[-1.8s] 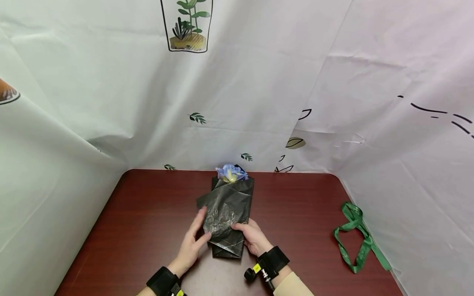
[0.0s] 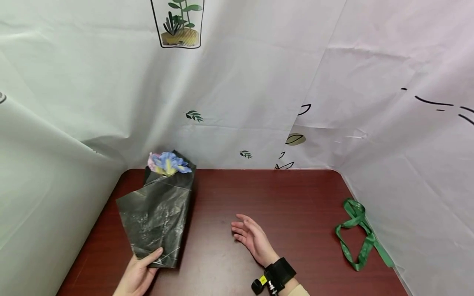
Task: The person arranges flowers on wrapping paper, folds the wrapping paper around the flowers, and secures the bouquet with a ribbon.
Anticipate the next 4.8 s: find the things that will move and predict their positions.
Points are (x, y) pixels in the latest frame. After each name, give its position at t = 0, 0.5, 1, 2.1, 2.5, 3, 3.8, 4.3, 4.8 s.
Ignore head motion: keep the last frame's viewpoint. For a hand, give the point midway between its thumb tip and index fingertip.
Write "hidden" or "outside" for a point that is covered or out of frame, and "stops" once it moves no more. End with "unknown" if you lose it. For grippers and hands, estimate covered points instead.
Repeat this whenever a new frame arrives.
flower bouquet wrapped in black paper: (178, 216) (137, 224) (127, 223) (137, 224) (137, 223) (136, 225) stops
right hand: (241, 220) (239, 221) (239, 222) (239, 223) (239, 223) (239, 224) (289, 212) (355, 231) (342, 239)

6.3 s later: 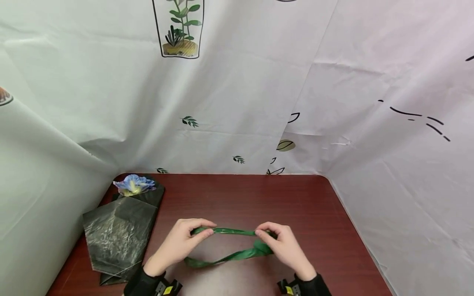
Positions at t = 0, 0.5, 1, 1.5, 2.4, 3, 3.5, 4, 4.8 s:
green ribbon: (234, 233) (241, 232) (244, 225) (242, 228) (240, 253) stops
left hand: (216, 232) (194, 240) (178, 236) (173, 238) (172, 263) (168, 245) (91, 247) (95, 254) (109, 237)
right hand: (257, 235) (298, 235) (315, 231) (320, 230) (316, 255) (311, 248) (312, 231) (310, 233) (301, 232)

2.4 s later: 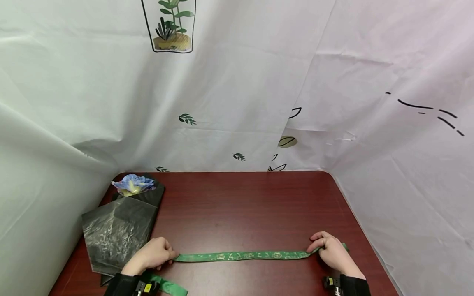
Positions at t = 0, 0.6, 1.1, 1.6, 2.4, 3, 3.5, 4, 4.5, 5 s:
flower bouquet wrapped in black paper: (126, 226) (126, 226) (127, 226) (130, 226) (132, 226) (160, 214) (186, 202) (228, 205) (233, 201) (235, 202)
left hand: (171, 264) (167, 246) (89, 248) (94, 255) (108, 238) unknown
right hand: (319, 255) (313, 248) (315, 231) (313, 233) (304, 231) (291, 229) (245, 214) (228, 212) (235, 209) (233, 208)

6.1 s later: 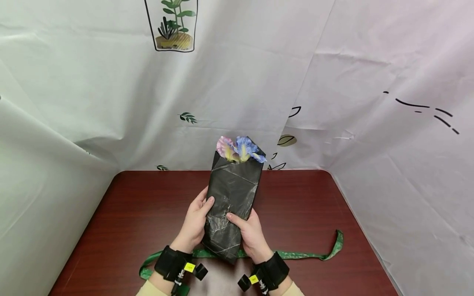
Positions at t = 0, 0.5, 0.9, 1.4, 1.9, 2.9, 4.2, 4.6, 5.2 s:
flower bouquet wrapped in black paper: (232, 199) (239, 194) (247, 191) (247, 192) (251, 191) (234, 200) (241, 220) (242, 227) (241, 230)
left hand: (213, 191) (216, 208) (213, 212) (211, 214) (215, 213) (220, 203) (228, 217) (229, 224) (224, 219)
right hand: (230, 208) (238, 204) (246, 200) (247, 200) (248, 199) (233, 210) (247, 226) (253, 230) (251, 231)

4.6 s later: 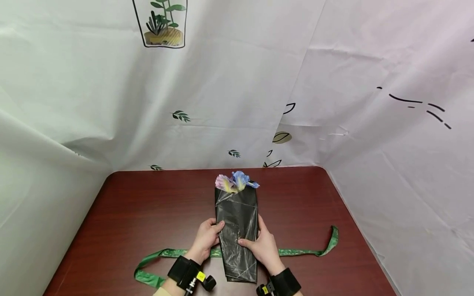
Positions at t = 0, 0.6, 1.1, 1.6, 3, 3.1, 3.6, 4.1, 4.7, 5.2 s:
left hand: (224, 223) (219, 219) (240, 242) (239, 248) (222, 234) (223, 233) (224, 234) (226, 236) (231, 242) (238, 258)
right hand: (249, 229) (247, 230) (245, 234) (250, 235) (256, 232) (255, 232) (255, 232) (254, 233) (249, 238) (250, 241)

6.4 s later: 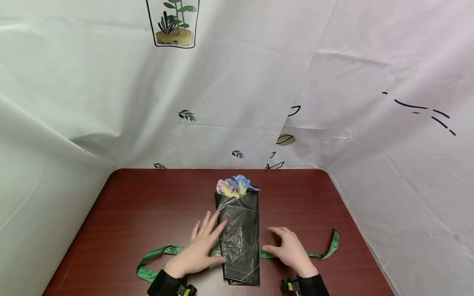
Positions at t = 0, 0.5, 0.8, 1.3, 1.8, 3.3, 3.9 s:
green ribbon: (216, 253) (215, 253) (215, 252) (217, 254) (216, 248) (235, 215) (235, 220)
left hand: (226, 245) (192, 257) (194, 251) (196, 248) (199, 226) (244, 232) (245, 240)
right hand: (267, 242) (280, 260) (280, 257) (282, 252) (282, 238) (243, 226) (246, 226)

